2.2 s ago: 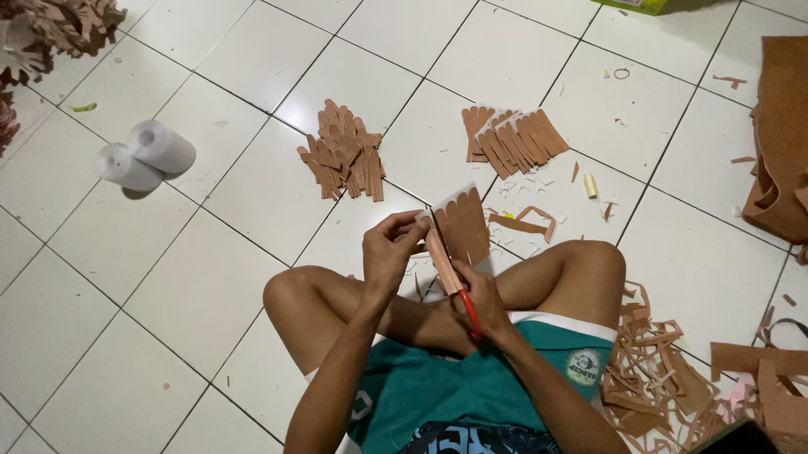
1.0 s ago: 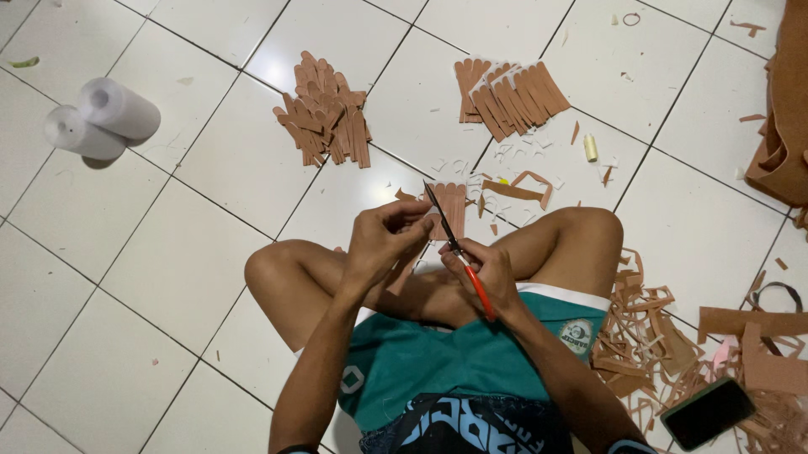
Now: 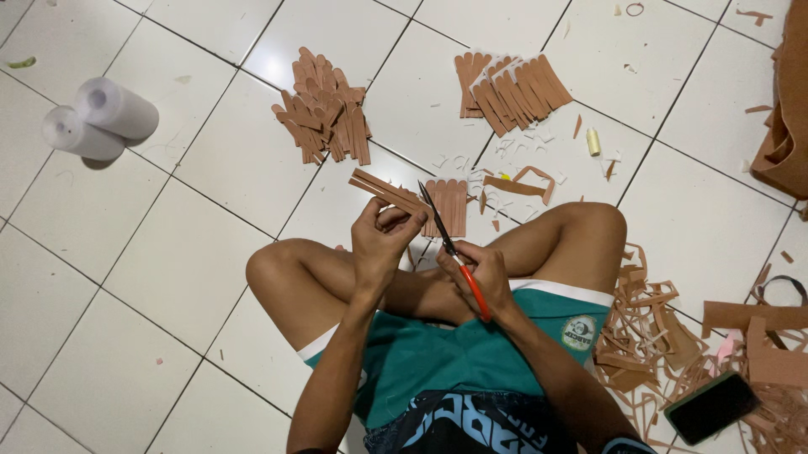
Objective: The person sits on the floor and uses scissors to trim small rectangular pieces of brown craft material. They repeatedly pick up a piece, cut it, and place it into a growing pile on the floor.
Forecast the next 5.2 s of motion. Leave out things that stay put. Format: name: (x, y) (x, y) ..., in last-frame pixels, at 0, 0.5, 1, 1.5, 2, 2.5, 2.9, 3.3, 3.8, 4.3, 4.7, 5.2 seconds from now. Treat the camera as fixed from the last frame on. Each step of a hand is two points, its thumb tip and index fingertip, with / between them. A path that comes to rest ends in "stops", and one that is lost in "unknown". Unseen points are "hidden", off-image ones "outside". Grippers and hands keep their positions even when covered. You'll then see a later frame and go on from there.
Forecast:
red-handled scissors: (458, 259) (468, 253) (475, 247) (467, 245) (463, 245) (461, 265) (455, 269) (453, 268) (456, 270) (466, 266) (465, 268) (466, 274)
brown scalloped craft sheet: (446, 207) (446, 207) (446, 207) (445, 207) (442, 210) (423, 182) (441, 194) (438, 197) (465, 219) (461, 214) stops
brown round-tipped strip: (389, 193) (406, 189) (329, 130) (339, 135) hidden hidden hidden hidden hidden hidden hidden hidden
brown round-tipped strip: hidden hidden hidden hidden hidden hidden (417, 216) (414, 222) (439, 246) (433, 252) (431, 265) (411, 267)
left hand: (423, 213)/(409, 202) (405, 209)/(402, 194) (321, 106)/(296, 82) (438, 183)/(430, 160) (431, 185)/(425, 177) (395, 178)/(392, 161) (405, 180)/(404, 170) (404, 186)/(405, 176) (424, 206)/(422, 200) (428, 216)/(426, 201) (436, 225)/(430, 214) (425, 234)/(427, 219)
right hand: (438, 255)/(440, 256) (450, 249)/(449, 258) (469, 237)/(459, 254) (460, 234)/(452, 253) (450, 240)/(445, 254) (445, 262)/(451, 262) (441, 269)/(439, 255) (438, 269)/(435, 243) (451, 271)/(439, 252) (450, 264)/(451, 259) (445, 265)/(448, 250) (445, 273)/(448, 269)

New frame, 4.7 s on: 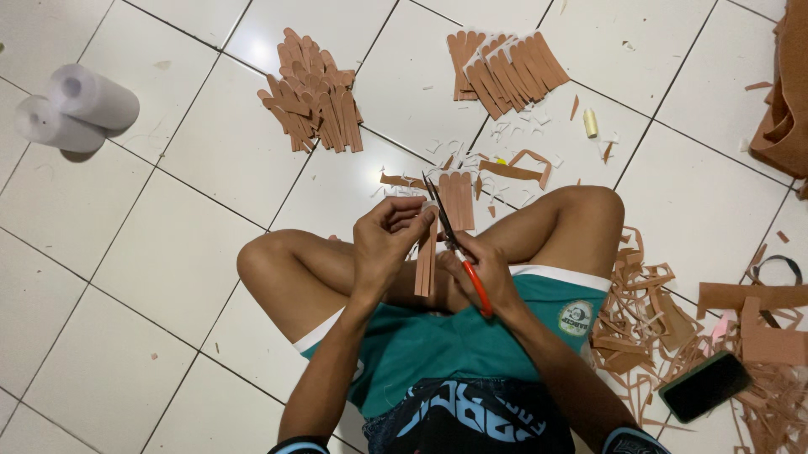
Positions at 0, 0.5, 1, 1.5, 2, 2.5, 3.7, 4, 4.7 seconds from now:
red-handled scissors: (461, 255) (463, 261) (454, 250) (453, 259) (454, 261) (468, 252) (497, 234) (491, 234) (472, 246)
brown round-tipped strip: (427, 253) (406, 256) (395, 235) (379, 205) (391, 181) (412, 172) (300, 111) (312, 112) hidden
left hand: (431, 213)/(425, 201) (420, 222)/(422, 207) (426, 214)/(426, 203) (415, 215)/(401, 194) (408, 213)/(403, 198) (403, 207)/(389, 184) (312, 107)/(279, 90) (405, 167)/(398, 152) (421, 177)/(420, 165)
right hand: (441, 253)/(444, 238) (441, 260)/(444, 256) (434, 244)/(432, 235) (431, 254)/(433, 255) (433, 260)/(443, 262) (444, 266)/(467, 243) (493, 229)/(479, 240) (485, 231)/(473, 242) (459, 245)/(460, 255)

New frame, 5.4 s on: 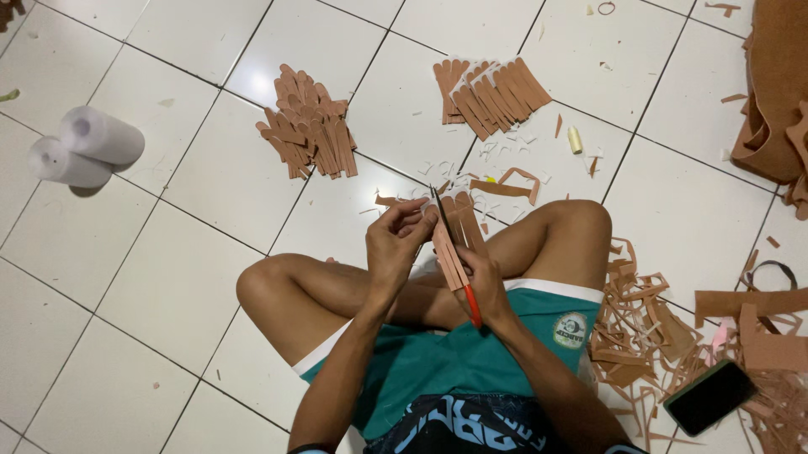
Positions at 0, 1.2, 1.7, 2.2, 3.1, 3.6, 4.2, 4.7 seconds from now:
red-handled scissors: (460, 265) (465, 268) (460, 265) (456, 267) (457, 274) (470, 255) stops
brown round-tipped strip: (446, 252) (423, 269) (408, 242) (390, 232) (397, 191) (352, 189) (319, 148) (319, 149)
left hand: (431, 215)/(427, 200) (434, 236)/(435, 224) (442, 242)/(427, 216) (430, 233)/(412, 209) (412, 224)/(407, 209) (345, 174)/(325, 152) (348, 169)/(333, 155) (458, 220)/(451, 192)
right hand: (446, 267)/(445, 252) (447, 264)/(446, 259) (440, 259)/(440, 261) (436, 260)/(438, 260) (437, 273)/(442, 281) (466, 252)/(457, 269) (479, 243)/(463, 261) (468, 248)/(458, 262)

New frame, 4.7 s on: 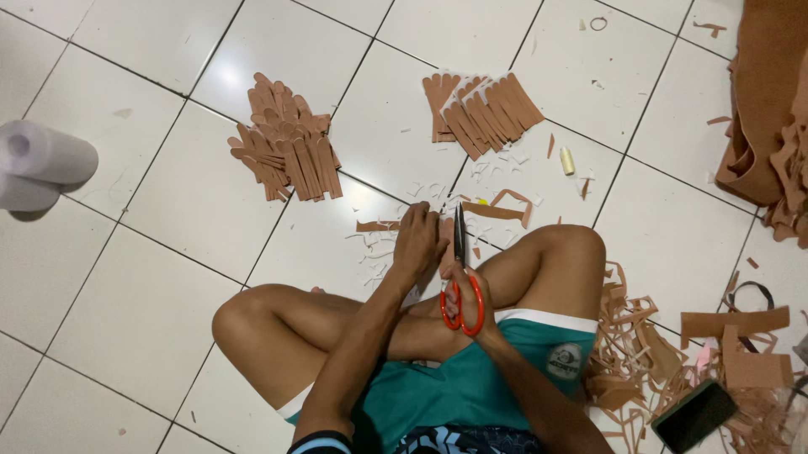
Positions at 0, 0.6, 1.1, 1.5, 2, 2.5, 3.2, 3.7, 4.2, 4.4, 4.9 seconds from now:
red-handled scissors: (461, 270) (441, 291) (446, 291) (447, 285) (453, 287) (455, 282) (455, 296) (448, 283) (449, 293) (449, 294) (456, 284)
brown scalloped craft sheet: (447, 243) (409, 252) (426, 256) (443, 264) (444, 268) (435, 264) stops
brown round-tipped strip: hidden (399, 250) (417, 258) (430, 275) (440, 282) (417, 281) (397, 284) (388, 276) (374, 234) (381, 222) (388, 217)
left hand: (445, 236)/(439, 207) (383, 219)/(380, 207) (393, 225)/(388, 214) (408, 238)/(408, 223) (417, 242)/(413, 227) (415, 248)/(411, 230) (410, 264)/(411, 242) (421, 253)/(418, 238) (410, 254)/(401, 238) (407, 252)/(401, 237) (393, 247)/(389, 232)
right hand: (456, 265)/(446, 279) (425, 292)/(426, 294) (430, 291)/(428, 265) (439, 296)/(435, 268) (431, 291)/(428, 268) (438, 281)/(437, 281) (438, 298)/(438, 292) (429, 282)/(426, 272) (428, 293)/(431, 291) (430, 295)/(433, 292) (441, 286)/(446, 298)

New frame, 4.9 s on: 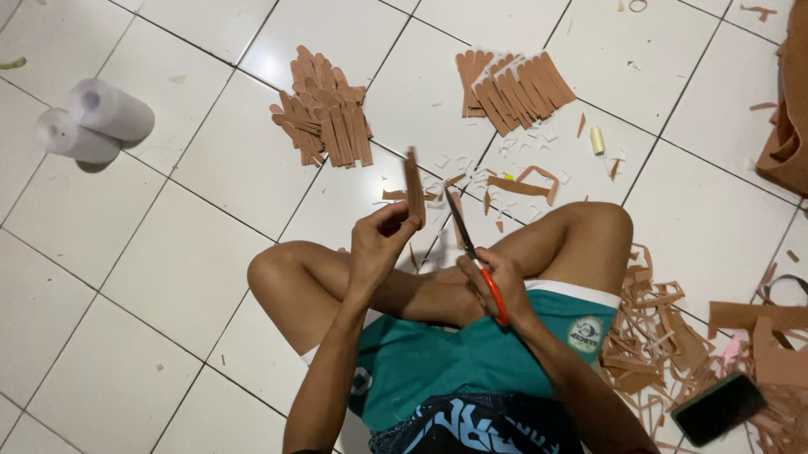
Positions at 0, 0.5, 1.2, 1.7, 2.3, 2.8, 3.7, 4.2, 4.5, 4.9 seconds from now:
red-handled scissors: (477, 261) (483, 249) (489, 263) (476, 288) (484, 291) (479, 277) (479, 273) (479, 272) (477, 272) (471, 262)
brown scalloped craft sheet: (458, 218) (458, 218) (474, 222) (474, 228) (465, 237) (472, 258) (444, 262) (442, 274) (432, 249) (419, 244)
brown round-tipped strip: (414, 188) (328, 126) (338, 135) hidden hidden hidden hidden hidden hidden hidden
left hand: (418, 217)/(415, 203) (321, 95)/(281, 74) (449, 201)/(442, 181) (428, 208)/(429, 194) (432, 220)/(431, 205) (442, 225)/(436, 203) (439, 231)/(433, 217) (445, 244)/(444, 227) (436, 244)/(425, 205) (448, 230)/(446, 218)
right hand: (461, 261)/(465, 275) (484, 239)/(469, 259) (475, 263)/(473, 263) (489, 277)/(456, 296) (501, 279)/(464, 304) (468, 276)/(467, 253) (459, 277)/(457, 262) (458, 272)/(461, 256) (459, 266)/(456, 264) (453, 255)/(454, 249)

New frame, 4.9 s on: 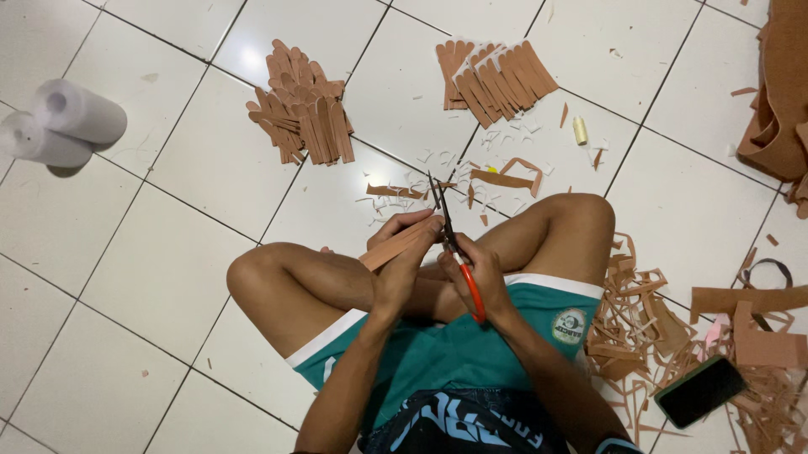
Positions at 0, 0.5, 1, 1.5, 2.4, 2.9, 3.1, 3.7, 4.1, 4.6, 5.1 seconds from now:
red-handled scissors: (457, 256) (455, 265) (461, 265) (476, 242) (471, 251) (454, 253) (451, 251) (449, 245) (452, 243) (448, 242) (453, 235)
brown scalloped craft sheet: (399, 243) (388, 212) (395, 189) (331, 165) (326, 129) (317, 131) stops
long brown offcut: (394, 192) (394, 192) (394, 192) (394, 192) (394, 192) (428, 208) (430, 212) (460, 186) stops
white paper clippings: hidden hidden hidden (395, 215) (395, 215) (422, 234) (433, 223) (472, 181) (433, 214) (478, 167) (478, 167)
left hand: (432, 225)/(431, 213) (421, 228)/(410, 208) (410, 222)/(404, 206) (325, 146)/(303, 122) (355, 159)/(345, 145) (411, 225)/(392, 175) (424, 237)/(412, 181) (379, 265)/(367, 209) (431, 206)/(437, 190) (454, 161)/(448, 127) (410, 271)/(403, 264)
right hand: (439, 251)/(440, 244) (435, 263)/(436, 262) (442, 264)/(444, 274) (475, 233)/(461, 251) (467, 241)/(454, 259) (449, 246)/(437, 263) (443, 248)/(433, 260) (445, 237)/(429, 251) (450, 236)/(431, 249) (450, 233)/(427, 246) (455, 226)/(432, 240)

